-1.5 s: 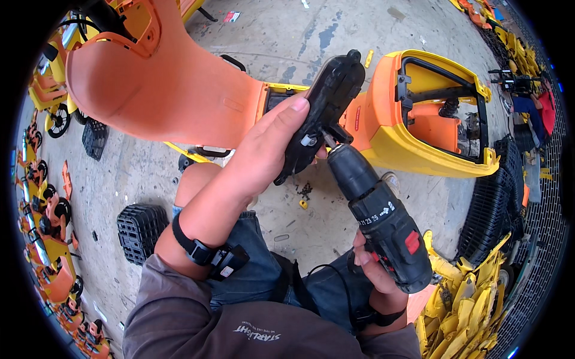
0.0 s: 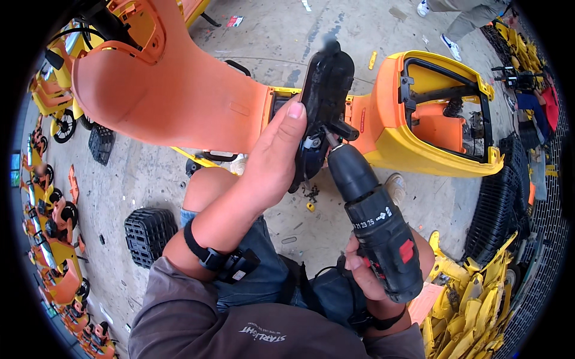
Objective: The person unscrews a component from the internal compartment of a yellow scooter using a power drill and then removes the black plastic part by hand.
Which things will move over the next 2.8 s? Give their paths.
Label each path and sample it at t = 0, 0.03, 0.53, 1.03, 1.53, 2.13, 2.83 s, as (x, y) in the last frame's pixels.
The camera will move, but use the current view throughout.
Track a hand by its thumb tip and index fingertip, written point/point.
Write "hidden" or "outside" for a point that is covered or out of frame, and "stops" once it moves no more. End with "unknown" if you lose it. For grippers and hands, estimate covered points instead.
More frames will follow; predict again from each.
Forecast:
black plastic housing: (323, 109) (323, 109) (315, 103) (317, 116) (323, 117) (262, 93) (305, 77)
black and red cordless drill: (379, 229) (378, 230) (356, 234) (406, 234) (386, 231) (420, 204) (425, 198)
left hand: (294, 100)/(330, 101) (292, 101)/(330, 101) (291, 106)/(319, 87) (284, 100)/(332, 122) (290, 99)/(334, 118) (246, 78)/(282, 81) (270, 74)/(301, 88)
right hand: (351, 254)/(362, 238) (350, 254)/(361, 237) (329, 266)/(357, 221) (363, 261)/(380, 223) (361, 260)/(366, 235) (394, 237)/(395, 202) (401, 219)/(392, 194)

